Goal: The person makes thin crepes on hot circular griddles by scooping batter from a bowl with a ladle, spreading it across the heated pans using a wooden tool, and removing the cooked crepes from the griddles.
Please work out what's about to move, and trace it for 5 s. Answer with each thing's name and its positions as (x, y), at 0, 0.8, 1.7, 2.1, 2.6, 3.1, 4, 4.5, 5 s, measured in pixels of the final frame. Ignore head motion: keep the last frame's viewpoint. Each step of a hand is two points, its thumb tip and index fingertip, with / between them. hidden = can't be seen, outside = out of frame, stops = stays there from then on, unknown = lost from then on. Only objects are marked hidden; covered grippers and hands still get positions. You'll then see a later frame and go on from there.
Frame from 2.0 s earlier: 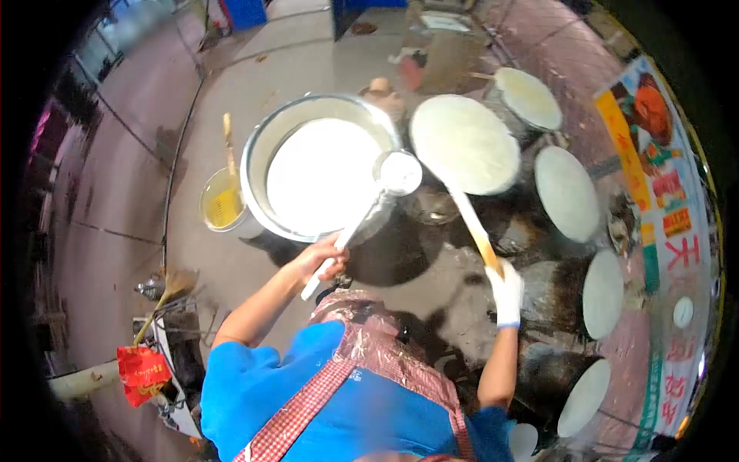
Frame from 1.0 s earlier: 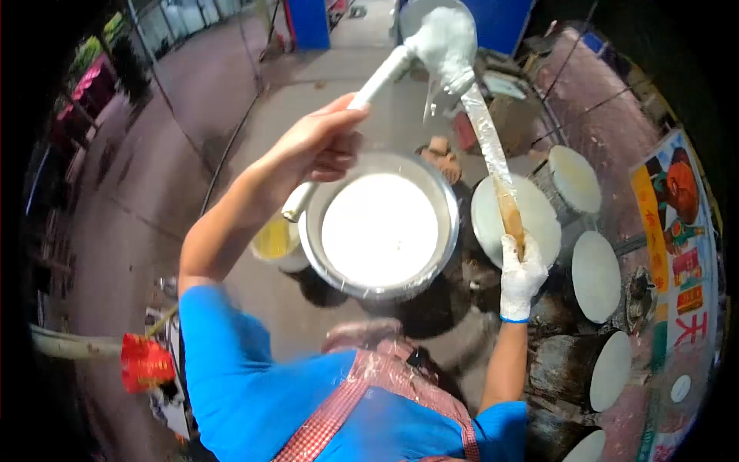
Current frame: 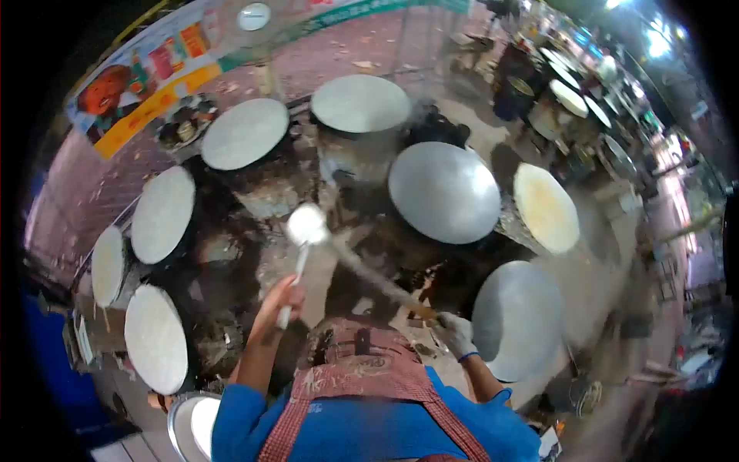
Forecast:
metal ladle with white handle: (301, 259) (453, 148) (365, 173) (370, 176) (334, 198) (322, 208) (309, 219) (288, 229) (267, 224)
long wooden batter spreader: (385, 283) (470, 201) (449, 188) (449, 180) (493, 174) (459, 161) (437, 174) (435, 200) (391, 208)
left hand: (289, 277)/(299, 281) (430, 165)/(444, 148) (339, 196)/(349, 176) (346, 203)/(353, 181) (322, 232)/(320, 211) (316, 243)/(309, 224) (309, 255)/(299, 234) (290, 263)/(280, 244) (260, 253)/(259, 234)
right hand: (432, 323)/(437, 321) (460, 237)/(467, 238) (443, 215)/(447, 216) (458, 218)/(456, 216) (493, 210)/(489, 214) (484, 195)/(482, 199) (479, 202)/(475, 201) (484, 220)/(479, 220) (384, 255)/(393, 251)

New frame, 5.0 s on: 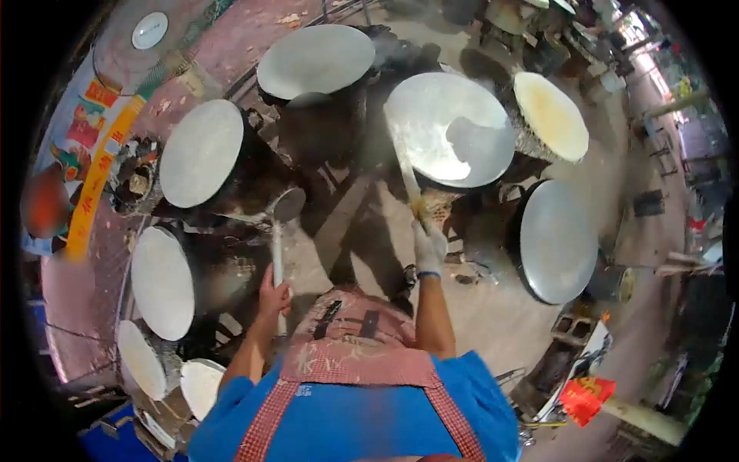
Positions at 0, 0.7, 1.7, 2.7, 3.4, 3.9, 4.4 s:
metal ladle with white handle: (277, 248) (288, 256) (344, 237) (323, 213) (408, 155) (364, 278) outside
long wooden batter spreader: (406, 171) (457, 174) (514, 131) (487, 143) (472, 177) (378, 174) (321, 453)
left hand: (287, 284)/(274, 262) (284, 290)/(287, 305) (345, 273)/(342, 253) (318, 236)/(312, 249) (408, 169)/(409, 172) (369, 294)/(378, 287) outside
right hand: (419, 226)/(426, 217) (459, 213)/(463, 211) (516, 173)/(517, 172) (500, 178)/(502, 174) (484, 229)/(490, 215) (447, 225)/(441, 218) (327, 443)/(317, 433)

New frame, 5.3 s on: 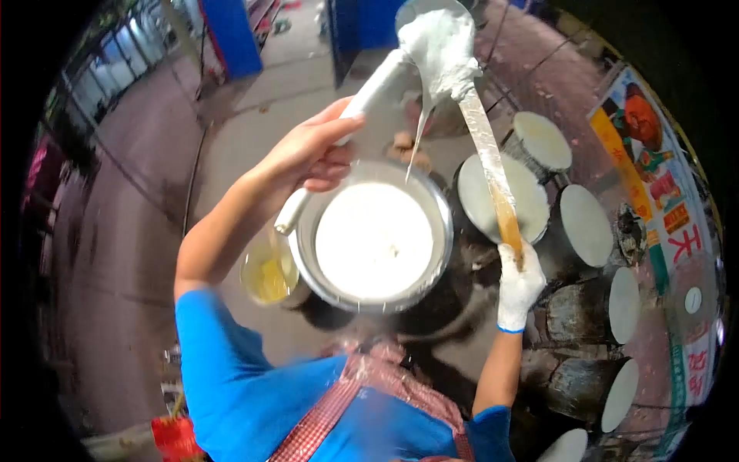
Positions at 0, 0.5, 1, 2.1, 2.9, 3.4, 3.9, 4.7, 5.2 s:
metal ladle with white handle: (372, 92) (467, 215) outside outside outside (481, 456) (482, 441) (476, 430) (469, 423)
long wooden batter spreader: (490, 159) (483, 293) outside outside outside outside outside outside outside
left hand: (366, 121)/(375, 108) (434, 242)/(441, 234) outside outside (478, 461)/outside (458, 452)/(476, 446) (453, 442)/(476, 432) (445, 436)/(468, 422) (438, 431)/(460, 414)
right hand: (506, 246)/(520, 235) (463, 371)/(465, 370) outside outside outside outside outside outside outside

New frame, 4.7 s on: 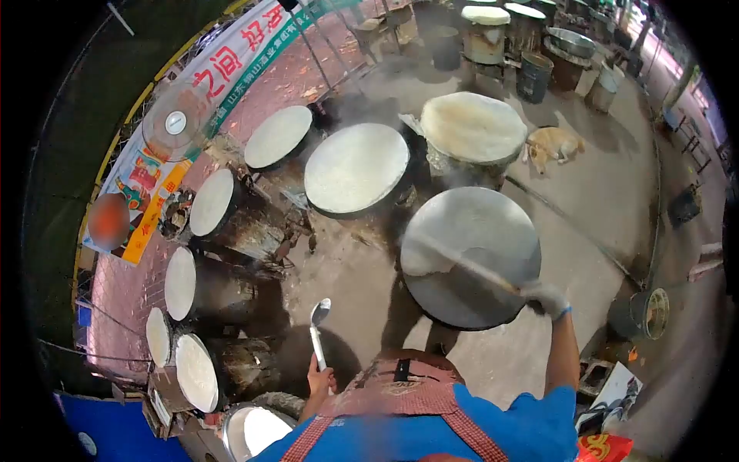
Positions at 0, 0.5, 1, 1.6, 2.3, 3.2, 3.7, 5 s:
metal ladle with white handle: (316, 341) (313, 352) (296, 350) (275, 358) (293, 362) (326, 357) (310, 348) (340, 323)
long wooden batter spreader: (471, 267) (470, 259) (501, 353) (428, 320) (487, 321) (539, 266) (464, 305) (398, 299)
left hand: (331, 371)/(313, 353) (329, 382)/(311, 366) (299, 375)/(290, 355) (273, 378)/(276, 368) (286, 374)/(284, 388) (323, 384)/(326, 373) (305, 364)/(299, 371) (335, 331)/(341, 331)
right hand: (524, 294)/(520, 295) (520, 284)/(520, 284) (523, 416)/(525, 406) (411, 371)/(419, 365) (472, 366)/(473, 367) (522, 311)/(523, 309) (461, 352)/(463, 348) (401, 370)/(414, 361)

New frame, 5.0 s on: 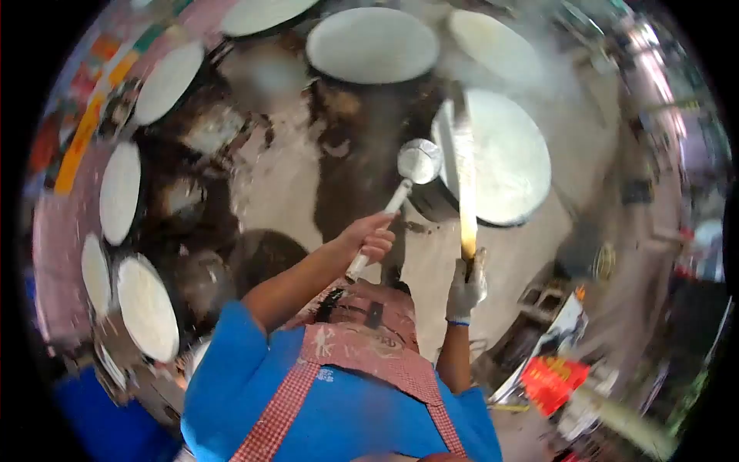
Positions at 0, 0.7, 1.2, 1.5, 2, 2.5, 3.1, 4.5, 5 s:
metal ladle with white handle: (396, 202) (239, 355) (260, 403) (239, 388) (183, 352) (181, 358) (275, 372) (161, 394) (121, 336)
long wooden batter spreader: (465, 179) (170, 266) (172, 388) (80, 379) (63, 233) (73, 268) (215, 384) (154, 345) (109, 274)
thin round cooked crepe: (147, 308) (147, 308) (144, 315) (96, 311) (84, 288) (97, 279) stops
left hand: (389, 214)/(395, 213) (252, 357)/(254, 356) (272, 404)/(278, 407) (248, 388)/(253, 392) (188, 353)/(181, 350) (184, 353)/(178, 347) (271, 369)/(274, 367) (171, 399)/(179, 404) (128, 329)/(129, 330)
right hand: (462, 262)/(484, 249) (210, 250)/(207, 233) (161, 346)/(158, 339) (72, 334)/(70, 327) (74, 248)/(75, 247) (84, 259)/(88, 250) (183, 363)/(179, 356) (158, 302)/(161, 293) (127, 239)/(122, 233)

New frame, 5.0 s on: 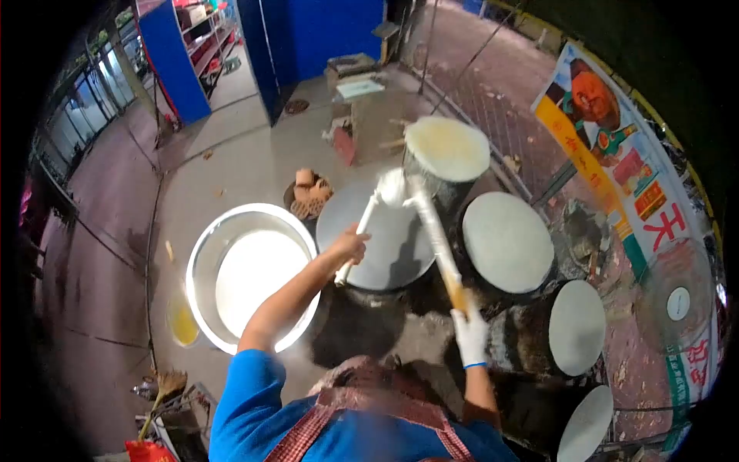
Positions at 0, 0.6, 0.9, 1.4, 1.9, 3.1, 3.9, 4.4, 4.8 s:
metal ladle with white handle: (368, 214) (346, 177) (305, 256) (296, 278) (286, 295) (269, 344) (267, 349) (267, 354) (267, 343)
long wooden batter spreader: (439, 245) (421, 234) (417, 226) (383, 219) (400, 227) (400, 190) (377, 204) (363, 220) (452, 270)
left hand: (369, 236)/(368, 229) (343, 216)/(338, 187) (297, 293)/(294, 266) (289, 312)/(286, 288) (293, 330)/(279, 309) (293, 365)/(276, 355) (295, 369)/(280, 359) (292, 373)/(278, 365) (280, 364)/(271, 351)
right hand: (456, 310)/(467, 296) (423, 270)/(429, 264) (419, 264)/(423, 258) (390, 266)/(389, 265) (421, 261)/(419, 257) (425, 210)/(425, 217) (416, 220)/(409, 219) (406, 216)/(405, 219) (478, 313)/(472, 306)

